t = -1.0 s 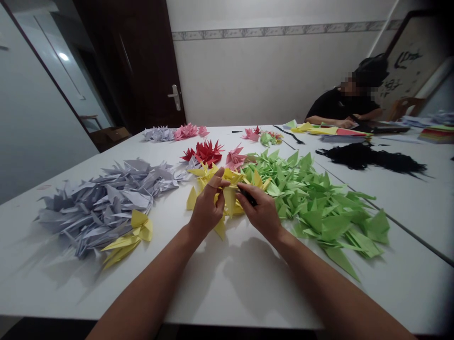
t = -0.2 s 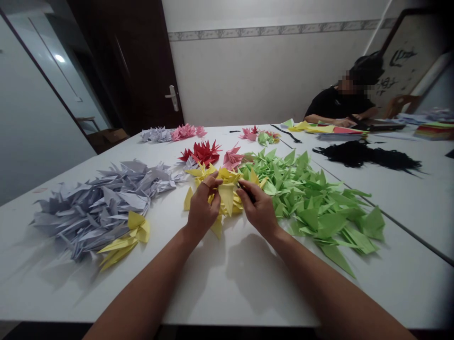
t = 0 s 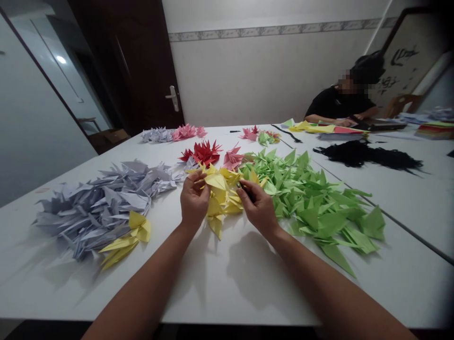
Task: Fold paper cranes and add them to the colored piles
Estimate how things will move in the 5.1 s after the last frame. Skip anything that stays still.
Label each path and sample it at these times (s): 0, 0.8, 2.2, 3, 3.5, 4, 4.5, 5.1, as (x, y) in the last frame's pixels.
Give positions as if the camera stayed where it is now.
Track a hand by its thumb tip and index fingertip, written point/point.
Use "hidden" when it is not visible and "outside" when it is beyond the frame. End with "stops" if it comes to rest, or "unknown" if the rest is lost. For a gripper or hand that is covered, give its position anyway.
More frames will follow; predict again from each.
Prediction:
black pen: (248, 193) (244, 192) (239, 196) (242, 194) (241, 196) stops
lavender paper crane: hidden (176, 181) (221, 182) (219, 181) (225, 187) (223, 189) (228, 190) (228, 190)
left hand: (212, 182)/(202, 172) (182, 179)/(183, 173) (223, 189)/(221, 178) (220, 189)/(213, 172) (222, 195)/(227, 193) (221, 196)/(225, 196) (220, 201)/(225, 198) (221, 200)/(225, 198)
right hand: (239, 190)/(237, 182) (237, 192)/(236, 186) (231, 197)/(227, 194) (235, 193)/(232, 188) (234, 196)/(230, 190) (232, 198)/(228, 192) stops

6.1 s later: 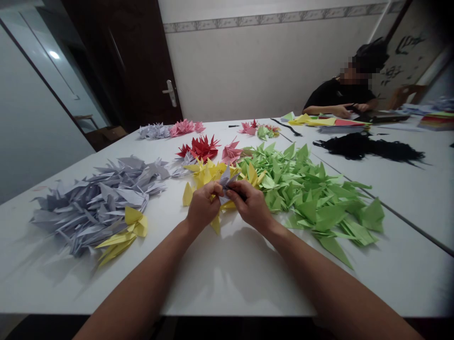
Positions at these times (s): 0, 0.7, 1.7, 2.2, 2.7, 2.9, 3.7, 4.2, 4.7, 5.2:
lavender paper crane: (225, 185) (225, 185) (217, 182) (153, 170) hidden hidden hidden hidden hidden hidden
lavender paper crane: hidden hidden hidden hidden hidden hidden (178, 164) (219, 181) (216, 178) (219, 180)
left hand: (214, 197)/(221, 198) (214, 196)/(220, 197) (211, 182)/(214, 172) (162, 170)/(149, 163) (166, 183)/(166, 174) (168, 194)/(168, 185) (174, 167)/(166, 158) (214, 183)/(208, 172) (216, 180)/(214, 175) (220, 182)/(218, 177)
right hand: (228, 192)/(227, 189) (229, 191)/(227, 189) (223, 198)/(220, 197) (225, 197)/(223, 197) (227, 196)/(224, 196) (227, 197)/(224, 197) (226, 195)/(225, 194) stops

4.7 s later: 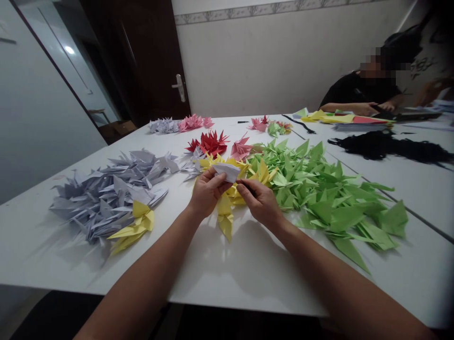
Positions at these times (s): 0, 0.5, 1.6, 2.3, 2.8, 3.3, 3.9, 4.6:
lavender paper crane: (227, 172) (230, 175) (230, 176) (228, 177) (231, 183) (231, 184) (177, 166) hidden
left hand: (227, 174)/(226, 169) (232, 176)/(229, 171) (227, 181)/(231, 173) (220, 184)/(233, 168) (224, 186)/(240, 173) (225, 188)/(240, 174) (186, 169)/(168, 158) (154, 191)/(151, 184)

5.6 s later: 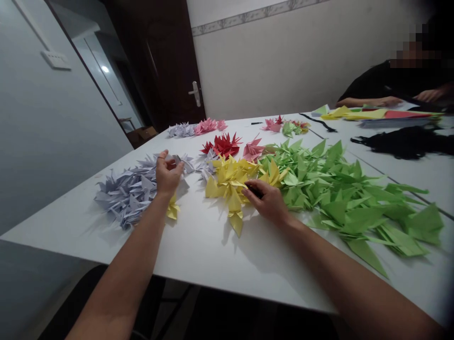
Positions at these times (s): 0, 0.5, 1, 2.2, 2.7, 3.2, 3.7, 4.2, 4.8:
black pen: (255, 190) (257, 187) (262, 188) (265, 186) (265, 187) (264, 201) (264, 186) (262, 184) (257, 186)
lavender paper crane: (172, 161) (239, 174) (245, 176) (245, 178) (245, 179) (248, 178) (238, 177) stops
left hand: (184, 162)/(170, 150) (231, 166)/(235, 169) (241, 177)/(242, 173) (243, 176)/(243, 184) (242, 177)/(247, 186) (251, 187)/(254, 183) (242, 181)/(238, 168) stops
right hand: (243, 190)/(243, 186) (248, 186)/(245, 177) (248, 187)/(248, 181) (252, 181)/(250, 183) (252, 181)/(252, 187) (257, 173)/(257, 183) (247, 184)/(255, 186) (255, 186)/(253, 178) (250, 183)/(250, 185)

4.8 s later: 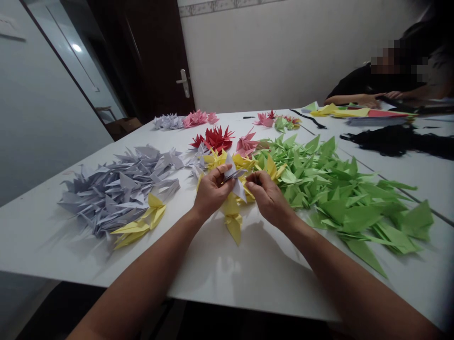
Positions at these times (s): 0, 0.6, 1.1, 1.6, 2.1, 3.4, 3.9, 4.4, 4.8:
black pen: (254, 185) (249, 188) (250, 189) (250, 188) (256, 183) (248, 193) (248, 193) (246, 195) (252, 187)
lavender paper crane: (235, 176) (236, 175) (237, 178) (237, 178) (231, 170) (230, 174) (187, 161) hidden hidden
left hand: (239, 180)/(234, 166) (240, 184)/(236, 168) (239, 185)/(237, 170) (239, 184)/(237, 170) (237, 182)/(234, 164) (236, 173)/(229, 166) (193, 159)/(183, 153) (177, 186)/(176, 179) (204, 159)/(197, 145)
right hand: (247, 182)/(247, 184) (240, 189)/(238, 185) (240, 189)/(239, 190) (241, 188)/(238, 190) (245, 183)/(245, 179) (236, 195)/(237, 201) (236, 195)/(238, 197) (235, 198)/(236, 195) (241, 187)/(238, 179)

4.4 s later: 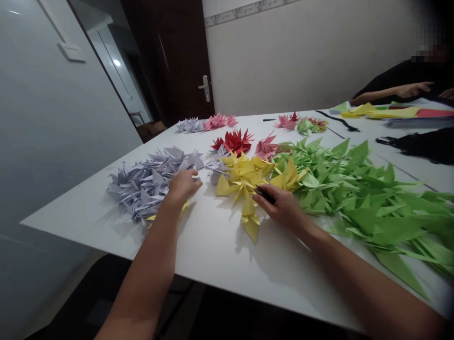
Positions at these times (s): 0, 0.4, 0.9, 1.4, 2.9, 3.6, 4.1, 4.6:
black pen: (265, 195) (272, 187) (274, 186) (269, 190) (267, 195) (269, 193) (270, 193) (271, 190)
lavender paper crane: hidden (229, 160) (255, 177) (253, 182) (249, 180) (256, 183) stops
left hand: (200, 183)/(199, 177) (227, 159)/(221, 146) (249, 182)/(251, 173) (251, 184)/(255, 179) (239, 168)/(247, 172) (252, 172)/(257, 178) (249, 172)/(247, 169) (254, 180)/(250, 176)
right hand: (254, 196)/(255, 194) (261, 186)/(258, 179) (263, 184)/(259, 171) (260, 189)/(256, 176) (254, 194)/(251, 186) (256, 191)/(253, 183) (256, 191)/(254, 183) (258, 189)/(257, 180)

